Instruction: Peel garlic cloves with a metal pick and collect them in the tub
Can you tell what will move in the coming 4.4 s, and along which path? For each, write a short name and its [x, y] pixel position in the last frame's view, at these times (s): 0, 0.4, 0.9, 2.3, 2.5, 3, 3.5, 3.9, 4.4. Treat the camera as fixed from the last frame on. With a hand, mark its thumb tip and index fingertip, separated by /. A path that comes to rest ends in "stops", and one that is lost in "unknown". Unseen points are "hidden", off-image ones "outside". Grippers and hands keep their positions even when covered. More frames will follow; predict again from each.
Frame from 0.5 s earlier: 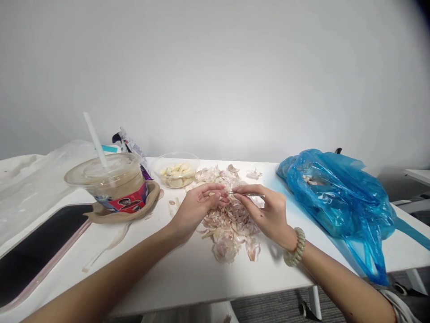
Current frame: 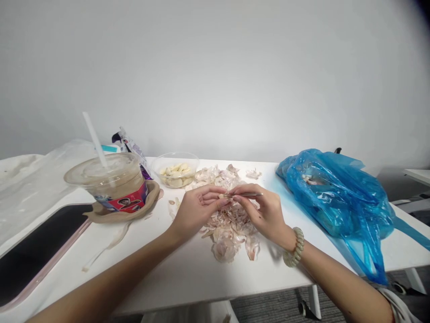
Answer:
right hand: [238, 199]/[234, 195] [240, 199]/[236, 195] [240, 201]/[236, 197] [241, 198]/[237, 199] [242, 198]/[238, 198] [242, 209]/[234, 213] [242, 202]/[238, 201] [244, 197]/[241, 197] [244, 196]/[242, 198]

